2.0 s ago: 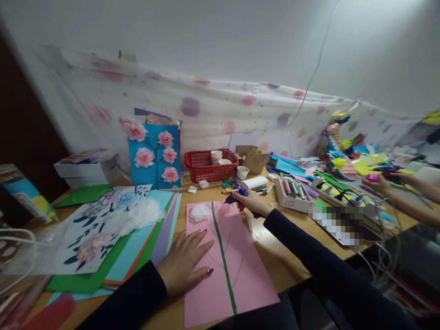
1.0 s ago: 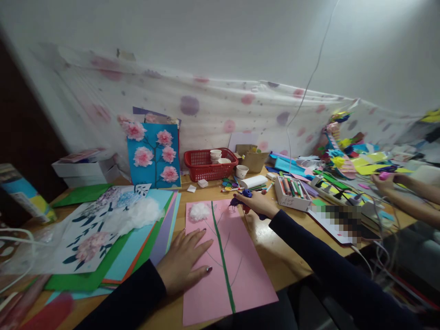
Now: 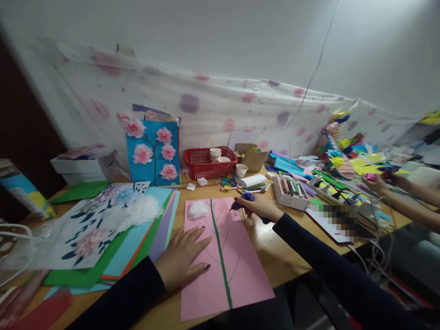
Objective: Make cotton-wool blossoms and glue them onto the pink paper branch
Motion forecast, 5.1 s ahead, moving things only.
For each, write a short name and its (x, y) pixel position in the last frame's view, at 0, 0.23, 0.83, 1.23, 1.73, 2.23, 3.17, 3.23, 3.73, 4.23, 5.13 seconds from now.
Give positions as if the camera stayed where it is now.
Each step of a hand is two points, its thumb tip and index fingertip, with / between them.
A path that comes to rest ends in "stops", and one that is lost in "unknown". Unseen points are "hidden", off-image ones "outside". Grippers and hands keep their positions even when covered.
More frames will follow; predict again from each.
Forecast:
blue hot glue gun: (246, 200) (245, 198) (247, 201) (248, 199) (244, 199) (244, 197) (247, 196) (246, 197) (235, 200) (239, 202) (250, 200)
right hand: (235, 197)/(248, 214) (236, 195)/(246, 212) (236, 198)/(248, 215) (237, 197)/(248, 214) (233, 196)/(242, 211) (233, 194)/(240, 209) (235, 192)/(243, 208) (234, 193)/(241, 209) (225, 197)/(234, 213) (227, 199)/(238, 215) (239, 197)/(245, 213)

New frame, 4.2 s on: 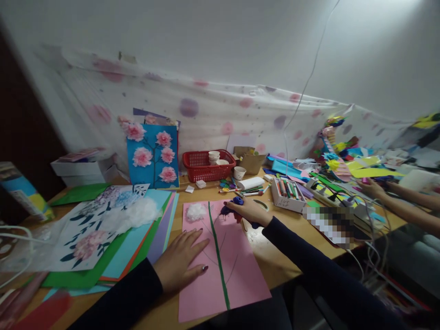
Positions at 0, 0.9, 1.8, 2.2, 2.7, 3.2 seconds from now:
blue hot glue gun: (236, 204) (247, 202) (246, 198) (242, 197) (239, 196) (242, 197)
right hand: (225, 201)/(235, 217) (236, 199)/(242, 214) (234, 195)/(240, 211) (232, 192)/(238, 208) (230, 192)/(238, 209) (231, 193)/(241, 210)

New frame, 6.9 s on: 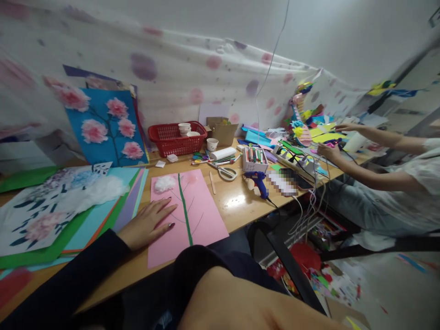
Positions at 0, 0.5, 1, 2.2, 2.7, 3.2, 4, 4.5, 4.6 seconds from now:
thin wooden stick: (212, 182) (212, 182) (212, 182) (212, 182) (211, 177) (208, 171) (210, 173) (210, 175) (213, 171)
small white tissue piece: hidden hidden hidden hidden hidden (75, 169) (198, 186) (195, 192) (195, 190)
left hand: (171, 224)/(176, 207) (171, 224)/(175, 207) (172, 224)/(176, 207) (53, 181)/(62, 178) (53, 194)/(52, 185) (73, 166)/(61, 162) (200, 187)/(199, 183) (195, 191)/(195, 190) (195, 189)/(195, 189)

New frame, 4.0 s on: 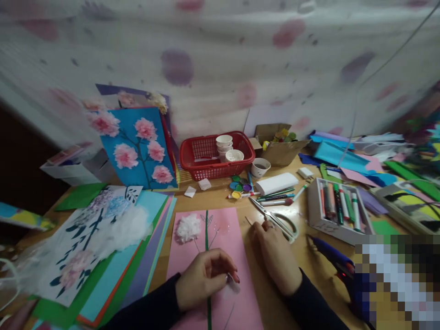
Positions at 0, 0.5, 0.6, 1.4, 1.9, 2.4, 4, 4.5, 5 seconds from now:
thin wooden stick: (252, 225) (251, 230) (257, 226) (238, 260) (239, 258) (243, 257) (275, 264) (264, 241) (253, 219)
small white tissue piece: (232, 280) (226, 277) (225, 274) (220, 260) (222, 261) (223, 264) (269, 246) (248, 233) (228, 220)
left hand: (234, 285)/(233, 272) (225, 274)/(226, 272) (225, 272)/(226, 270) (217, 256)/(213, 241) (213, 263)/(215, 242) (215, 266)/(207, 229) (174, 245)/(162, 246) (127, 228)/(122, 207) (155, 210)/(143, 182)
right hand: (264, 234)/(254, 231) (266, 236)/(257, 238) (266, 232)/(260, 234) (222, 259)/(225, 275) (225, 257)/(221, 271) (228, 254)/(230, 272) (276, 248)/(269, 249) unknown

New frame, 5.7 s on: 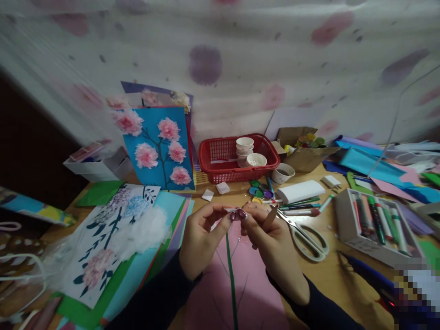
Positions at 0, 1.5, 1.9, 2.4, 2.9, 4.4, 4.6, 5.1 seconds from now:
thin wooden stick: (270, 218) (268, 219) (268, 219) (268, 218) (271, 213) (266, 226) (265, 229) (267, 223)
small white tissue piece: (236, 214) (234, 216) (232, 216) (232, 222) (232, 217) (228, 227) (231, 231) (230, 233)
left hand: (236, 214)/(235, 209) (232, 216)/(242, 210) (224, 209)/(234, 207) (231, 224)/(229, 206) (226, 218)/(222, 201) (228, 228)/(223, 203) (231, 233)/(226, 206) (231, 235)/(227, 205)
right hand: (243, 212)/(241, 230) (240, 221)/(232, 221) (239, 222)/(235, 228) (239, 222)/(237, 225) (243, 217)/(240, 221) (239, 238)/(230, 228) (237, 245)/(234, 240) (235, 233)/(238, 230)

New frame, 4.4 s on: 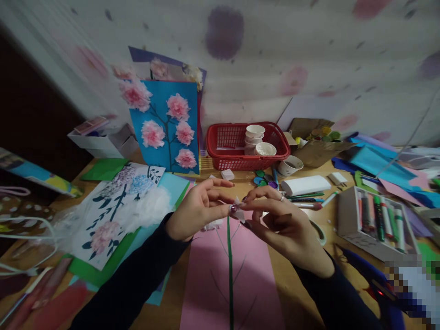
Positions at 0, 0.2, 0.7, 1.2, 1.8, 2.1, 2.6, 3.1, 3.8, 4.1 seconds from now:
thin wooden stick: (276, 211) (276, 213) (277, 208) (286, 203) (292, 205) (287, 211) (287, 212) (285, 206) (280, 224) (281, 223)
small white tissue piece: (236, 209) (239, 213) (238, 215) (249, 211) (242, 203) (243, 210) (246, 213) (244, 211) (243, 208) (240, 207)
left hand: (237, 210)/(231, 187) (239, 215)/(235, 189) (239, 216)/(237, 189) (232, 214)/(239, 180) (246, 211)/(242, 201) (244, 213)/(247, 207) (239, 211)/(253, 206) (241, 209)/(253, 206) (245, 206)/(244, 209) (241, 206)/(241, 209)
right hand: (247, 220)/(239, 210) (245, 226)/(242, 221) (243, 215)/(245, 213) (250, 207)/(246, 202) (249, 209)/(249, 193) (249, 212)/(244, 204) (252, 210)/(241, 214) (267, 198)/(243, 214) (275, 204)/(273, 206) (275, 205)/(274, 207)

